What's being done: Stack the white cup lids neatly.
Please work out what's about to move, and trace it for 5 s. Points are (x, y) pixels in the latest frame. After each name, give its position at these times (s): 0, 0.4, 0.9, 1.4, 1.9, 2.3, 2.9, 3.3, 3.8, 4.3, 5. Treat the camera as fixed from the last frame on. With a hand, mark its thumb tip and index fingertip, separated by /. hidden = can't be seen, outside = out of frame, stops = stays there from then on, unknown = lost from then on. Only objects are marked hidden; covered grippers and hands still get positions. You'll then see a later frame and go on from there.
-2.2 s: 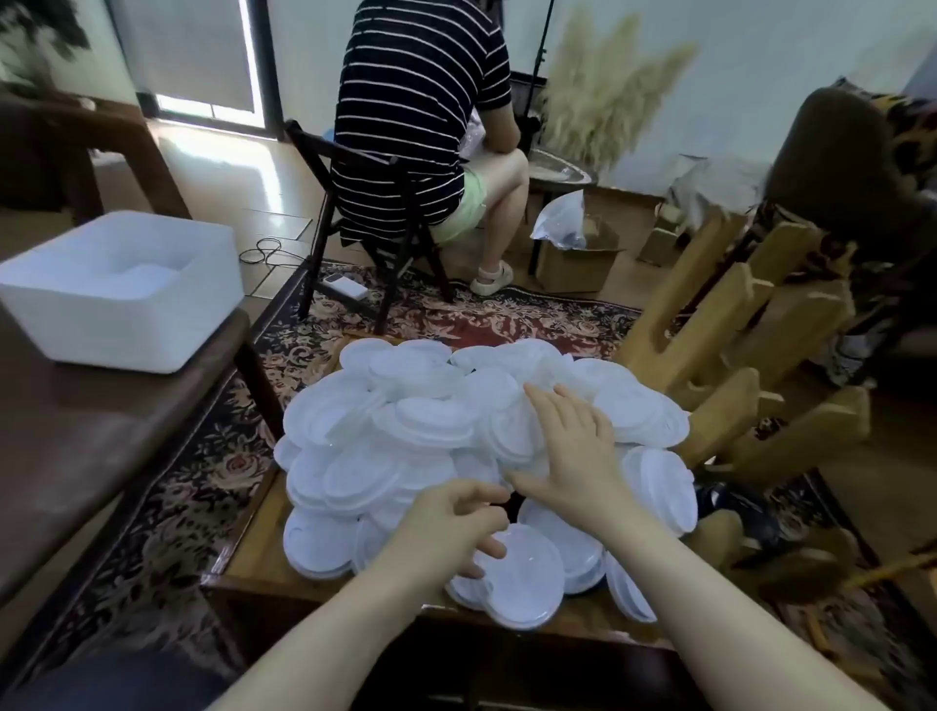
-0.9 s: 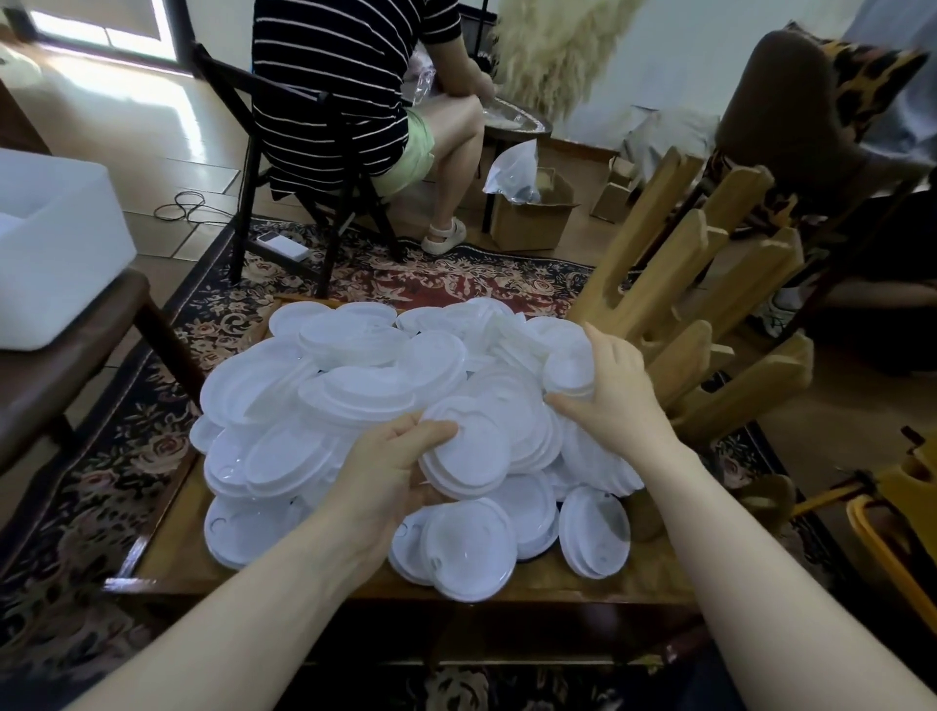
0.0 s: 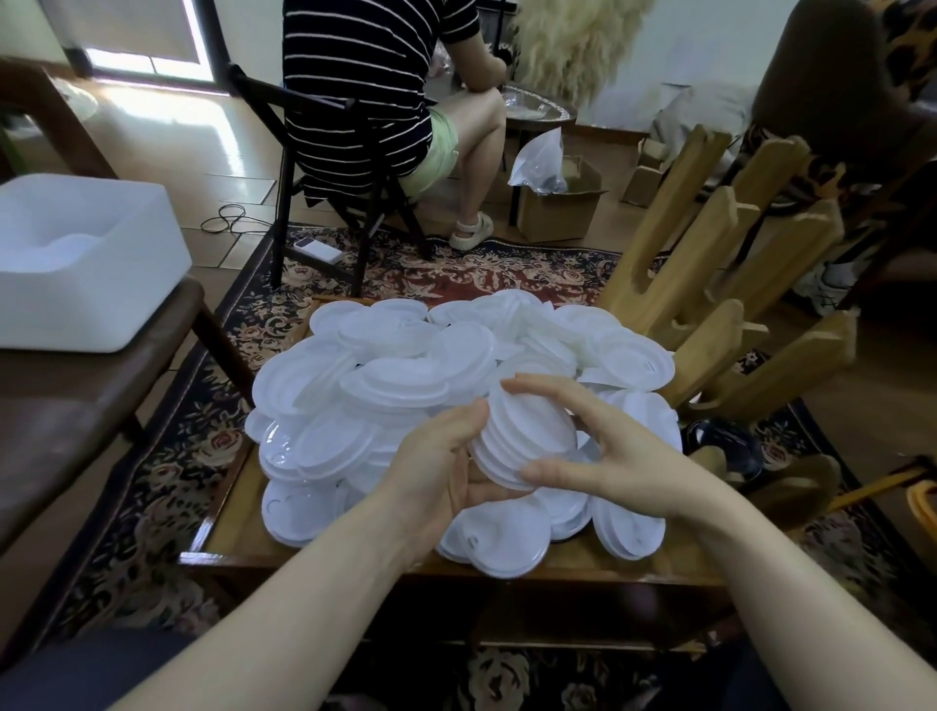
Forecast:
stack of white cup lids: (507, 447) (514, 449) (486, 459) (486, 459) (477, 432) (483, 433) (488, 431) (492, 426) (503, 432) (508, 441) (501, 443)
white cup lid: (530, 422) (517, 438) (488, 449) (488, 449) (479, 423) hidden hidden hidden hidden hidden hidden
white cup lid: hidden (531, 386) (531, 386) (541, 393) (551, 389) (514, 388) (506, 405) (503, 409) (506, 419) (518, 427) (507, 427)
left hand: (482, 401)/(514, 409) (500, 428)/(519, 427) (479, 434)/(481, 435) (475, 435)/(480, 433) (469, 411)/(481, 402) (472, 398)/(486, 389) (459, 393)/(496, 387) (457, 390)/(506, 392) (494, 417)/(509, 407) (504, 417)/(512, 416) (493, 420)/(497, 417)
right hand: (523, 468)/(506, 383) (505, 499)/(497, 392) (525, 441)/(541, 342) (531, 419)/(542, 354) (580, 348)/(551, 371) (546, 381)/(536, 382) (507, 437)/(506, 360) (500, 449)/(500, 365) (486, 472)/(495, 386) (492, 478)/(491, 390) (625, 348)/(627, 360)

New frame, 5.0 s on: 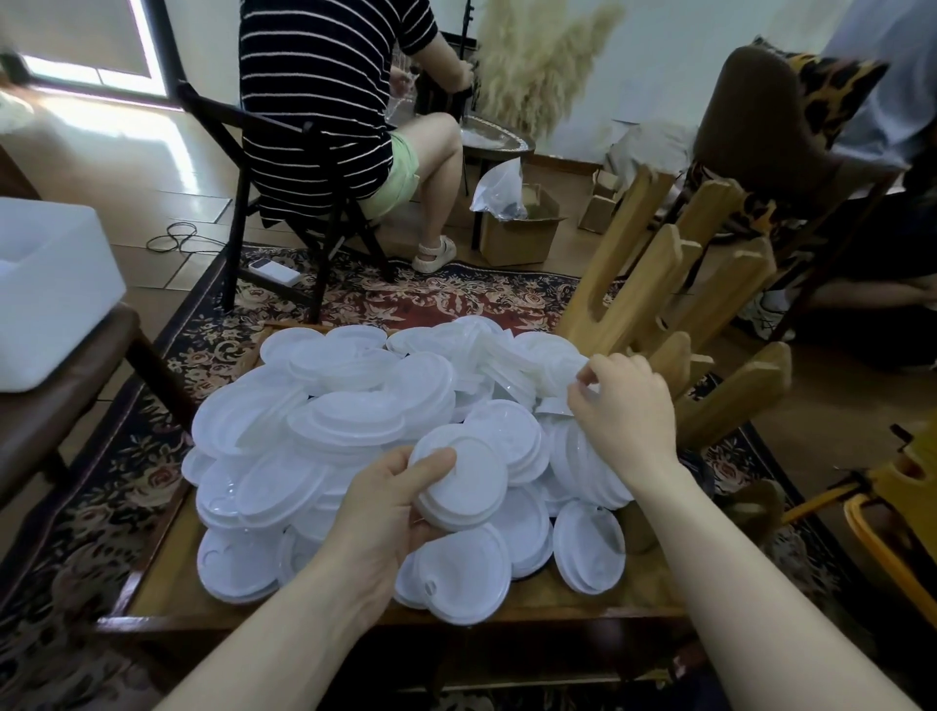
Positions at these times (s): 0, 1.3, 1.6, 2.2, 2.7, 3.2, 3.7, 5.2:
stack of white cup lids: (458, 481) (446, 456) (446, 461) (442, 469) (446, 457) (449, 462) (456, 464) (444, 453)
white cup lid: (583, 378) (445, 442) (446, 450) (441, 455) (446, 446) hidden hidden hidden
white cup lid: hidden hidden hidden (522, 360) (532, 342) (481, 425) (458, 449) (445, 440)
left hand: (450, 457)/(455, 452) (440, 426)/(449, 417) (438, 438)/(446, 427) (440, 446)/(446, 431) (440, 439)/(442, 418) (425, 416)/(449, 415) (450, 440)/(448, 421) (443, 440)/(448, 417)
right hand: (582, 378)/(585, 389) (484, 459)/(476, 422) (482, 441)/(475, 424) (515, 365)/(525, 339) (566, 346)/(556, 345) (518, 420)/(501, 404) (499, 434)/(491, 420) (503, 357)/(503, 352)

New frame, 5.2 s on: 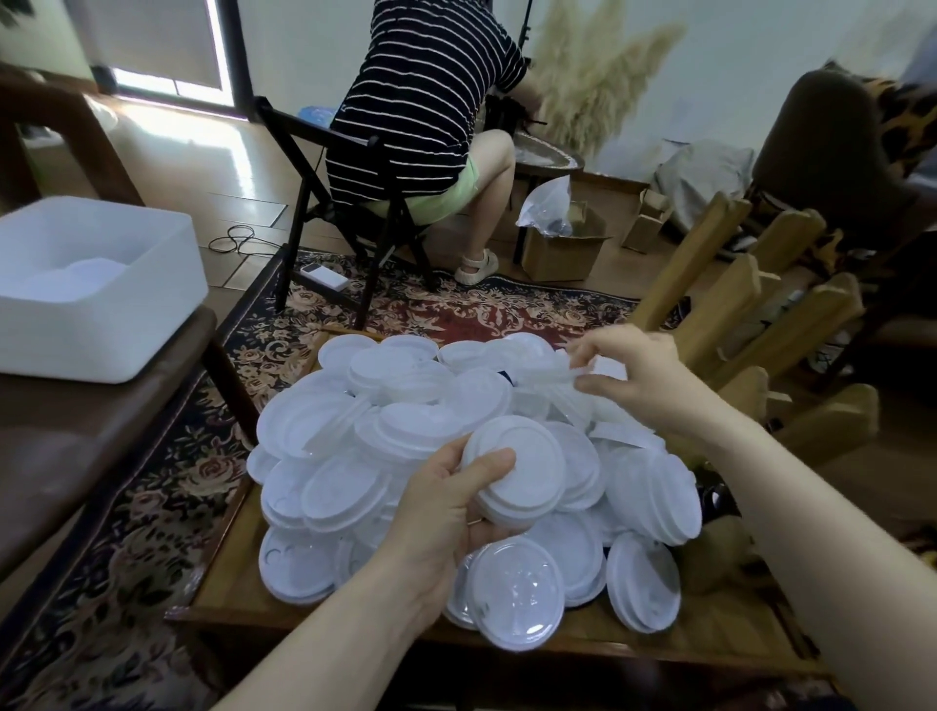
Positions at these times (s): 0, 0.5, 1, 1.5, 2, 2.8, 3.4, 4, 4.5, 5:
stack of white cup lids: (514, 475) (508, 468) (520, 477) (519, 477) (518, 476) (506, 482) (515, 487) (537, 489) (541, 496) (536, 479)
white cup lid: (597, 374) (558, 416) (538, 458) (523, 466) (522, 464) (512, 469) (519, 473) hidden hidden hidden
white cup lid: hidden hidden hidden hidden (576, 387) (568, 523) (600, 520) (563, 461) (547, 483) (542, 467)
left hand: (517, 462)/(516, 439) (500, 434)/(504, 421) (537, 453)/(517, 434) (516, 467)/(515, 441) (518, 466)/(516, 439) (505, 454)/(507, 443) (509, 459)/(514, 450) (512, 448)/(541, 451) (539, 470)/(535, 450) (566, 468)/(515, 409)
right hand: (569, 381)/(572, 376) (602, 416)/(573, 395) (562, 438)/(558, 423) (587, 402)/(588, 397) (582, 383)/(579, 373) (578, 477)/(573, 448) (607, 481)/(609, 480) (552, 524)/(573, 476) (536, 533)/(551, 483) (573, 461)/(571, 399)

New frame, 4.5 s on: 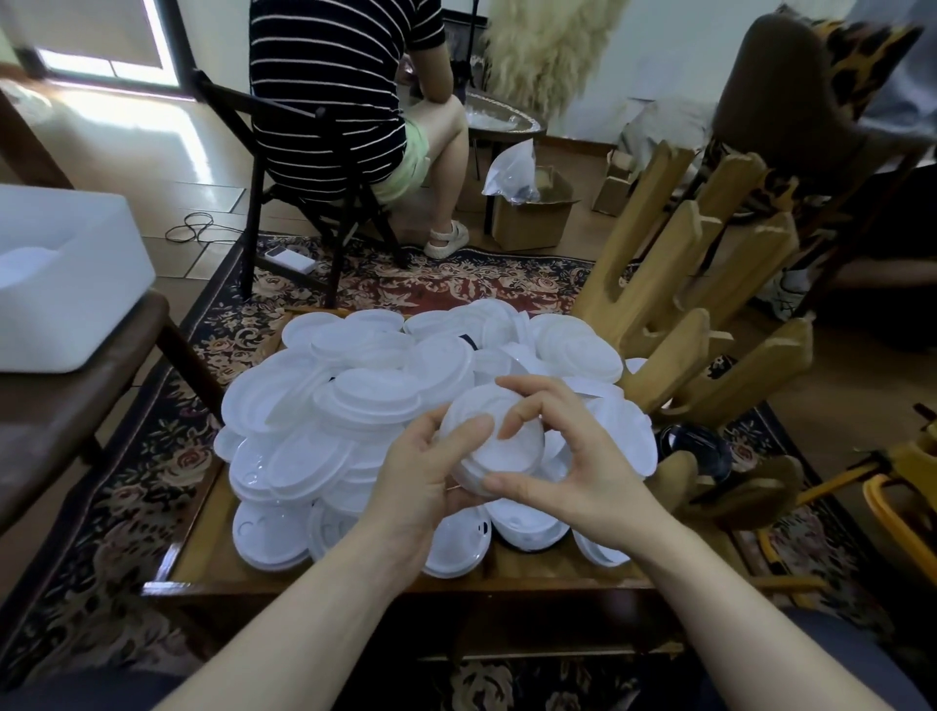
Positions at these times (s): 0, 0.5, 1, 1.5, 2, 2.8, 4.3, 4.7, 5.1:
stack of white cup lids: (492, 444) (486, 428) (500, 376) (499, 385) (495, 390) (486, 388) (481, 374) (476, 359) (461, 353)
white cup lid: (495, 430) (489, 415) (504, 358) (501, 368) hidden hidden hidden hidden hidden
white cup lid: hidden (595, 337) (562, 335) (569, 347) (507, 355) (490, 365) hidden hidden hidden
white cup lid: hidden hidden hidden hidden (575, 315) (561, 336) (485, 353) (479, 341) (463, 334)
left hand: (489, 420)/(489, 404) (510, 413)/(467, 366) (484, 352)/(492, 328) (484, 359)/(492, 341) (465, 351)/(488, 359) (477, 368)/(476, 342) (483, 362)/(471, 333) (497, 358)/(463, 313) (468, 350)/(453, 313)
right hand: (485, 476)/(500, 430) (519, 407)/(519, 352) (556, 357)/(586, 320) (559, 367)/(584, 317) (489, 400)/(499, 312) (551, 347)/(568, 342) (521, 345)/(519, 335) (549, 322)/(560, 303) (544, 353)/(564, 315)

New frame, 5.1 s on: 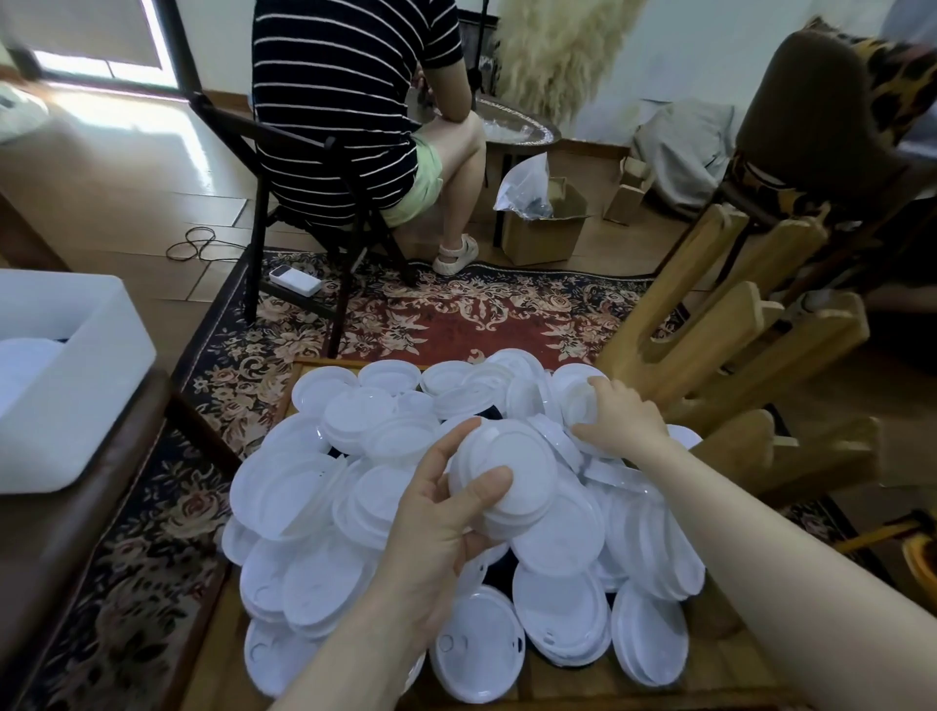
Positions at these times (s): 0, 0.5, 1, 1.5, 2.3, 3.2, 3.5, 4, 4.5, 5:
stack of white cup lids: (502, 481) (509, 483) (515, 490) (516, 485) (506, 479) (521, 491) (546, 520) (553, 524) (474, 467) (113, 410)
white cup lid: (584, 409) (572, 411) (538, 471) (529, 475) (514, 464) hidden hidden hidden hidden hidden
white cup lid: hidden hidden (605, 409) (605, 409) (589, 409) (562, 474) (593, 506) (565, 511) (479, 460) (92, 392)
left hand: (512, 483)/(490, 425) (516, 481)/(495, 426) (514, 476)/(499, 424) (525, 489)/(501, 424) (521, 477)/(488, 420) (530, 494)/(512, 425) (568, 509)/(537, 453) (564, 499)/(540, 455) (489, 467)/(469, 398) (82, 384)/(51, 344)
right hand: (574, 422)/(593, 377) (568, 405)/(585, 354) (535, 516)/(525, 448) (568, 440)/(566, 409) (614, 406)/(610, 416) (586, 451)/(559, 446) (587, 453)/(564, 445) (537, 562)/(531, 451) (446, 520)/(463, 393) (294, 488)/(288, 453)

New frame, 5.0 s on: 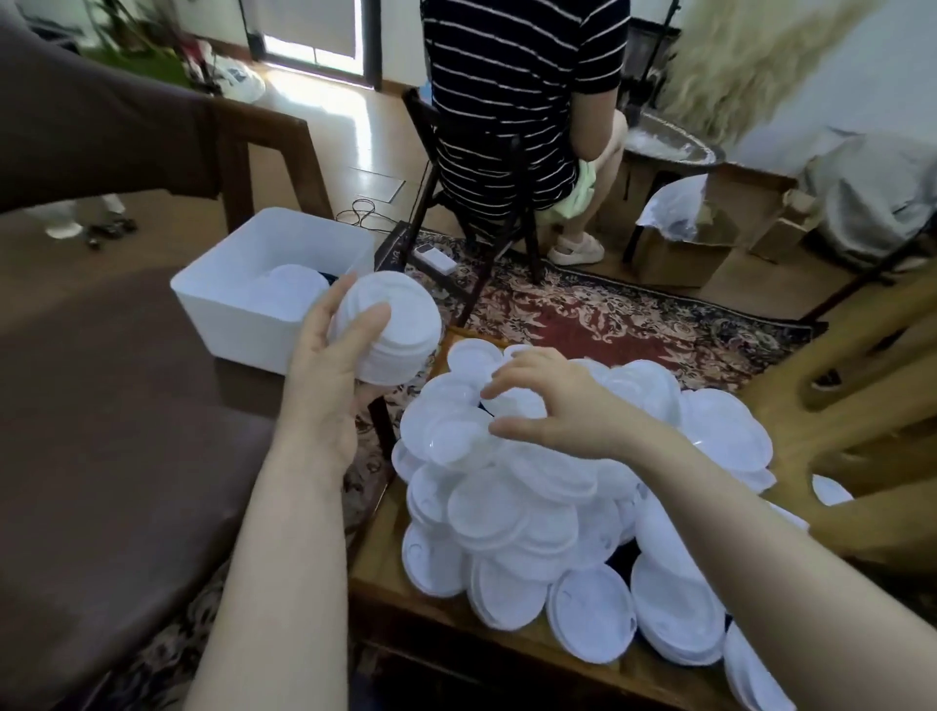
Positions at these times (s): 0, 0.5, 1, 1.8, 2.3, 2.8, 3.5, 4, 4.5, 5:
stack of white cup lids: (387, 330) (407, 339) (485, 345) (458, 337) (459, 334) (492, 354) (521, 375) (488, 365) (484, 368) (523, 374)
white cup lid: (512, 400) (488, 380) (540, 319) (462, 322) (462, 316) (496, 341) hidden hidden hidden hidden
white cup lid: hidden hidden hidden (553, 404) (553, 401) (586, 325) (544, 359) (499, 345) (490, 347) hidden
white cup lid: hidden hidden hidden hidden hidden hidden hidden (634, 376) (615, 361) (550, 356)
left hand: (383, 305)/(356, 273) (392, 316)/(386, 293) (490, 316)/(476, 293) (457, 306)/(449, 287) (450, 301)/(449, 288) (497, 324)/(477, 303) (521, 332)/(529, 327) (487, 324)/(481, 324) (470, 333)/(468, 323) (516, 331)/(517, 323)
right hand: (486, 425)/(480, 397) (503, 372)/(504, 381) (568, 306)/(543, 312) (549, 344)/(555, 329) (559, 417)/(555, 415) (627, 328)/(599, 323) (539, 364)/(550, 347) (610, 380)/(638, 353) (593, 371)/(621, 332) (532, 388)/(553, 323)

